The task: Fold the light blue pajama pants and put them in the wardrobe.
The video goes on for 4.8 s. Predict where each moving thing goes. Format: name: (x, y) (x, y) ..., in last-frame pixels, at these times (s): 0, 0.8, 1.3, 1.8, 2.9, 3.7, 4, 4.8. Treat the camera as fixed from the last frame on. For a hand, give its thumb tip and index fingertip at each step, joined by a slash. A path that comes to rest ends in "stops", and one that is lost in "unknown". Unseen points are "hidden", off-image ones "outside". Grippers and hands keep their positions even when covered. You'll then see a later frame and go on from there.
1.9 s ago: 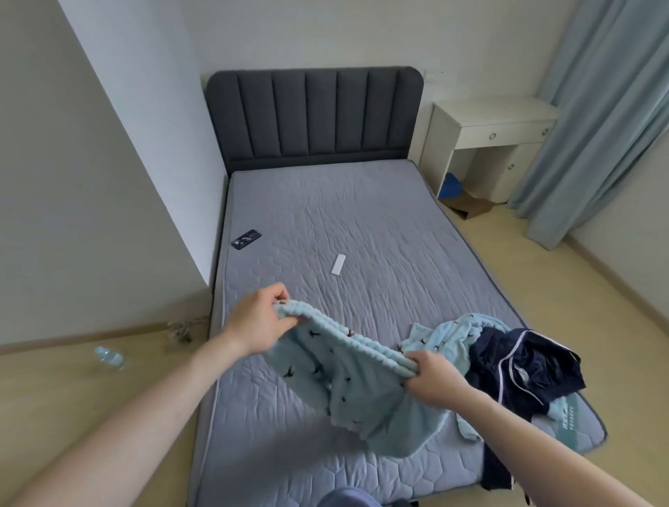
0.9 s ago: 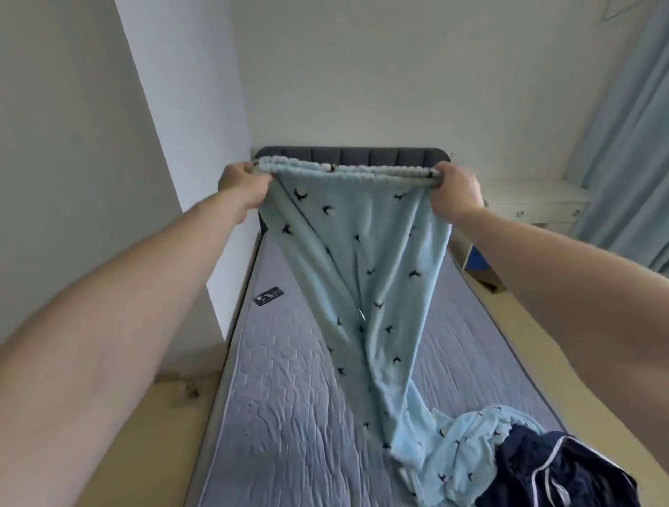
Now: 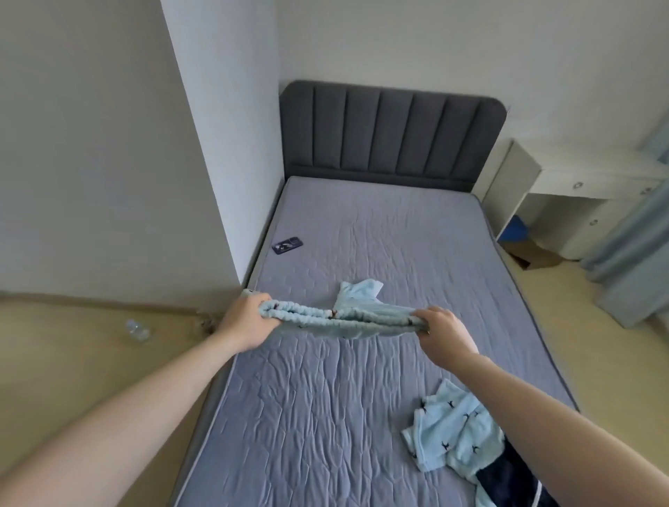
light blue pajama pants: (350, 319) (317, 430) (315, 430) (335, 425) (345, 413) (359, 409) (358, 405) (353, 384)
left hand: (277, 321)/(271, 320) outside outside (345, 493)/(343, 461) (308, 383)/(298, 387) (368, 357)/(361, 347) (316, 373)/(298, 357) (319, 386)/(299, 354)
right hand: (423, 328)/(414, 320) outside outside (384, 504)/(378, 494) (345, 446)/(348, 430) (388, 454)/(384, 454) (383, 411)/(389, 402) (360, 310)/(358, 309)

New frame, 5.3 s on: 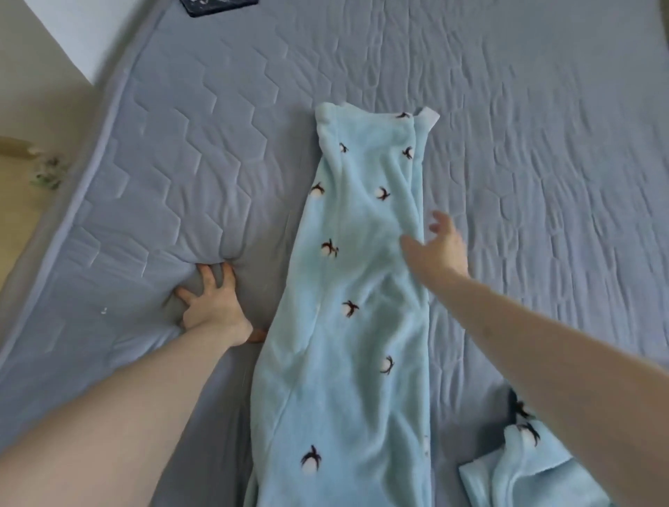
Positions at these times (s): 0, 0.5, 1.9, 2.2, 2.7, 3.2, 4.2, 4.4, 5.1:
light blue pajama pants: (350, 366) (343, 401) (373, 435) (371, 352) (358, 323) (348, 409) outside outside (353, 402)
left hand: (262, 332)/(227, 257) (246, 394)/(227, 355) outside (286, 423)/(270, 379) (315, 497)/(278, 451) outside outside outside (332, 499)/(290, 476)
right hand: (404, 236)/(435, 212) (391, 485)/(408, 490) outside (504, 433)/(489, 424) (397, 465)/(434, 443) outside outside outside outside

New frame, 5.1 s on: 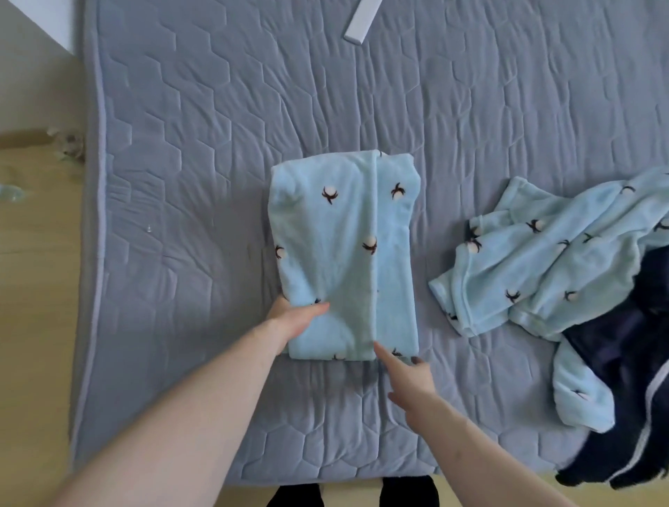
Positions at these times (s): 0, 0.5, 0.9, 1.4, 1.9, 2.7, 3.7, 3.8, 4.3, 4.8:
light blue pajama pants: (345, 256) (392, 313) (394, 314) (393, 365) hidden hidden hidden hidden hidden hidden
left hand: (331, 302)/(306, 301) (432, 408)/(421, 420) (363, 282)/(310, 223) (342, 351)/(326, 328) outside unknown
right hand: (373, 345)/(398, 357) (450, 366)/(470, 348) (427, 357)/(463, 344) (447, 389)/(453, 364) outside unknown

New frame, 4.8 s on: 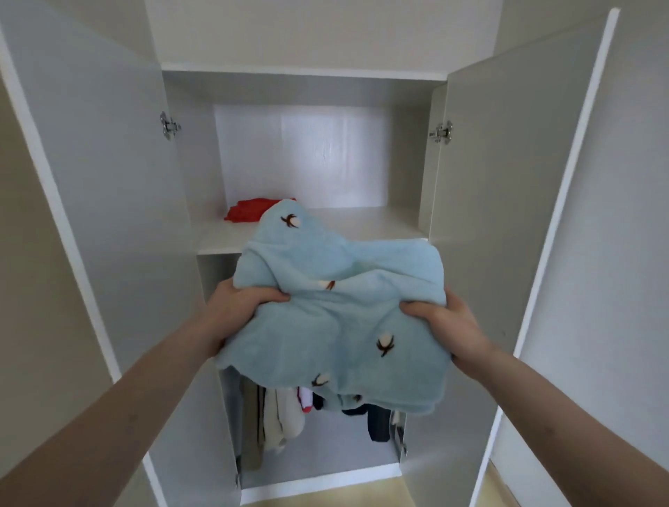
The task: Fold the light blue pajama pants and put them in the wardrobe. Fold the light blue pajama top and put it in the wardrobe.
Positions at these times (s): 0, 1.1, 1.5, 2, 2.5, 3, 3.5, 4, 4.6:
light blue pajama pants: (337, 314) (351, 211) (351, 204) (343, 200) (334, 193) (333, 190) (332, 186) hidden hidden
left hand: (287, 295)/(276, 284) (327, 190)/(324, 207) (337, 221)/(336, 202) (334, 214)/(330, 200) (331, 206)/(326, 197) (331, 208)/(325, 200) (373, 219)/(379, 208) (491, 355)/(515, 350) unknown
right hand: (403, 304)/(407, 284) (373, 200)/(384, 195) (349, 220)/(352, 216) (345, 213)/(351, 208) (343, 206)/(350, 204) (349, 209)/(354, 202) (387, 230)/(396, 216) (526, 409)/(550, 393) unknown

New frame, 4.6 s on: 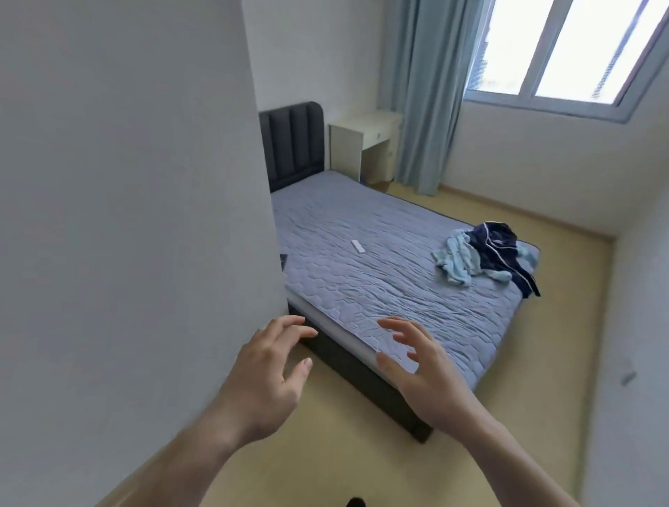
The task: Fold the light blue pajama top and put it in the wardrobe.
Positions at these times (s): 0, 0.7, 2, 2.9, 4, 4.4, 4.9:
light blue pajama top: (457, 257) (457, 257) (457, 257) (457, 257) (477, 280) (453, 287) (454, 299)
navy garment with white stripes: (500, 251) (500, 251) (500, 251) (500, 251) (500, 251) (478, 262) (480, 265)
left hand: (308, 358)/(317, 334) (509, 256)/(515, 248) (506, 214)/(505, 213) (467, 274)/(465, 271) (465, 269)/(468, 273) (434, 297)/(436, 299) (454, 279)/(444, 273)
right hand: (377, 353)/(376, 324) (568, 276)/(572, 258) (560, 210)/(555, 204) (472, 267)/(475, 267) (494, 266)/(504, 271) (485, 260)/(491, 253) (491, 244)/(491, 245)

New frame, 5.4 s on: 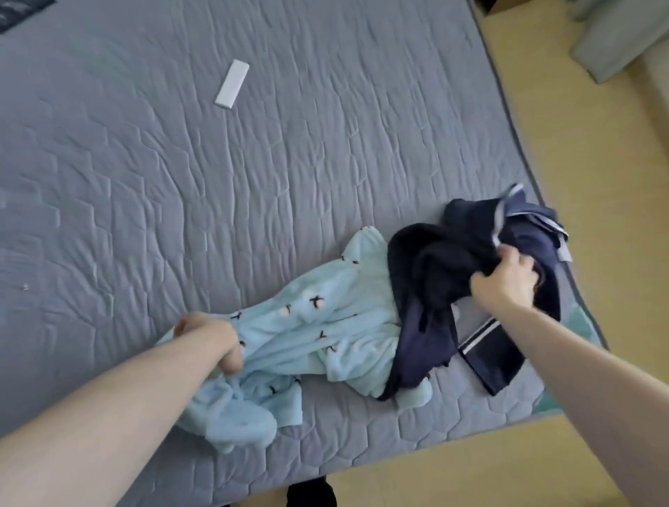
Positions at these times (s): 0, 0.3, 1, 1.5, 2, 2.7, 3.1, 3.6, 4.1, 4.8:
light blue pajama top: (293, 340) (301, 337) (198, 379) (208, 388) (163, 385) hidden hidden (132, 239) (194, 276) (200, 288)
left hand: (228, 367)/(214, 366) (292, 330)/(277, 287) (134, 387)/(116, 380) (170, 353)/(174, 338) (93, 362)/(99, 347) unknown
right hand: (480, 277)/(500, 253) (371, 347)/(368, 325) (308, 314)/(329, 297) (228, 305)/(282, 286) (191, 326)/(210, 306) unknown

